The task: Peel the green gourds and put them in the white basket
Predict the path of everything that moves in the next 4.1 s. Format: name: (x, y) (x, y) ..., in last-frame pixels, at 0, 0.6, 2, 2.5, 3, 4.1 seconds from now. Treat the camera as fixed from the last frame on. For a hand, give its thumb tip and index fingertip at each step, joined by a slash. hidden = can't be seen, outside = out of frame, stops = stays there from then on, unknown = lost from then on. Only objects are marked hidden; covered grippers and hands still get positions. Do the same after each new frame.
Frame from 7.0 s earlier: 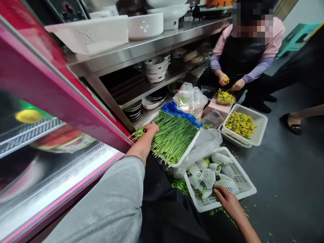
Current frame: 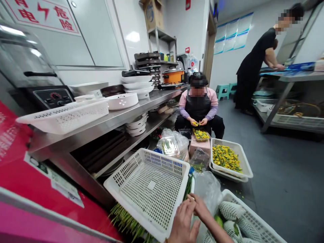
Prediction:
left hand: (197, 222)/(196, 203) outside/(218, 242) (154, 144)/(153, 142) (140, 143)/(135, 138) stops
right hand: (191, 198)/(189, 200) outside unknown

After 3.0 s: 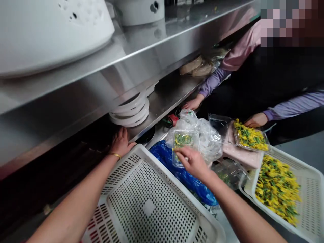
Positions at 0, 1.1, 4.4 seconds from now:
left hand: (134, 142)/(125, 128) (135, 142)/(126, 127) outside
right hand: (178, 153)/(174, 153) (185, 185)/(178, 185) unknown

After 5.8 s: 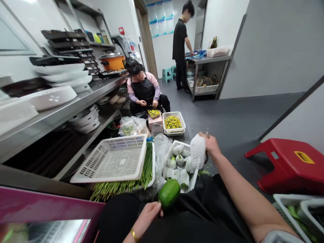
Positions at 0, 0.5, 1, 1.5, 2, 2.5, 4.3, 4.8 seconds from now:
metal peeler: hidden hidden (178, 183) (180, 172) (168, 181) (194, 154) (158, 170) (175, 190)
green gourd with long stem: (169, 193) (153, 176) (171, 162) (160, 182) (150, 163) (145, 174) (154, 183) (154, 179)
left hand: (161, 203)/(161, 217) (145, 192)/(148, 204) (138, 162)/(155, 174) (153, 164)/(172, 172) (143, 161)/(147, 156) (136, 166)/(144, 166) (144, 171)/(153, 170) unknown

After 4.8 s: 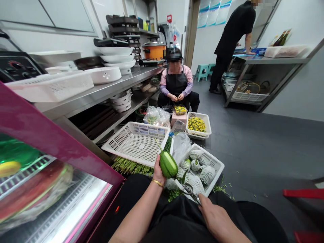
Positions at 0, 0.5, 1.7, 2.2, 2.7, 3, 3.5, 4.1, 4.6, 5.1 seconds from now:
metal peeler: (192, 194) (187, 166) (182, 166) (190, 166) (185, 167) (182, 167) (184, 173) (182, 166) (181, 158) (202, 184)
green gourd with long stem: (175, 175) (177, 171) (173, 159) (173, 169) (170, 163) (169, 162) (168, 160) (172, 166) (173, 169) (170, 166)
right hand: (202, 204)/(196, 197) (194, 180)/(190, 171) (194, 186)/(190, 174) (196, 173)/(191, 170) unknown

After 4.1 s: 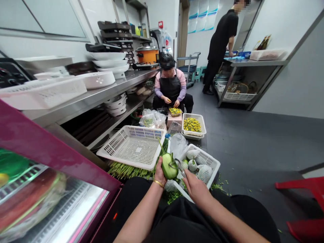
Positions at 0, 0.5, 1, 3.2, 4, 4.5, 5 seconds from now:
metal peeler: (179, 166) (177, 158) (199, 182) (180, 158) (182, 180) (193, 171) (177, 168)
right hand: (185, 180)/(183, 172) (185, 167)/(181, 164) (197, 179)/(194, 179) (187, 170)/(184, 163) (188, 188)/(184, 179) (196, 177)/(191, 170) (186, 186)/(180, 173)

